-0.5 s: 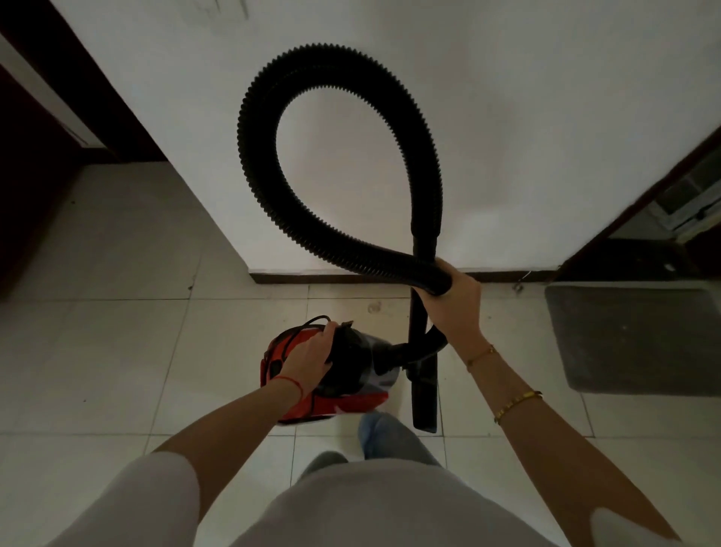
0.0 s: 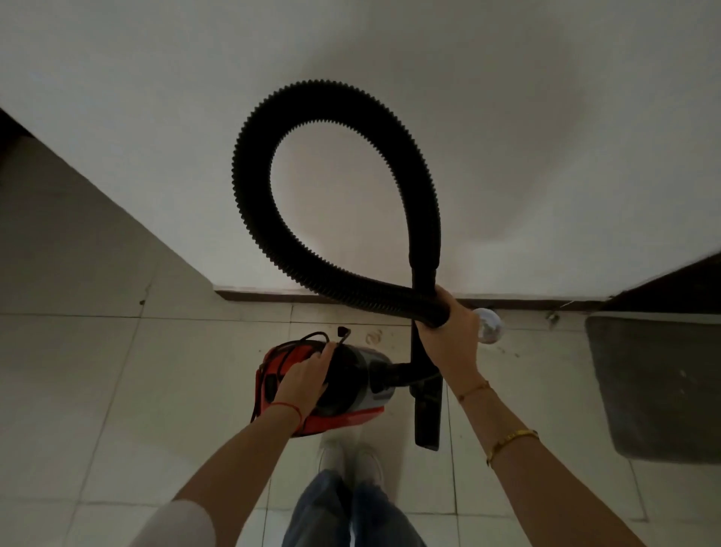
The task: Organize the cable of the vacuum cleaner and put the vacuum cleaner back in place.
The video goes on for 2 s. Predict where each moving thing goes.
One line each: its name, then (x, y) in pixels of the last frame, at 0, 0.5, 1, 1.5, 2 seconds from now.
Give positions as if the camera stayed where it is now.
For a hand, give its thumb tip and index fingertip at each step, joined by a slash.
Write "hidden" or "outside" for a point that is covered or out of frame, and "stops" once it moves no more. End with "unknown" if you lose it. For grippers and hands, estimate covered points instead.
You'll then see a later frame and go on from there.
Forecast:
red and black vacuum cleaner with hose: (327, 386) (334, 349) (335, 342) stops
left hand: (328, 375)/(333, 340) (333, 349)/(339, 326) (338, 343)/(343, 321) (341, 346)/(330, 327) (333, 349)/(325, 329)
right hand: (419, 313)/(422, 285) (390, 304)/(394, 286) (376, 305)/(377, 287) (362, 307)/(384, 287) (356, 330)/(382, 291)

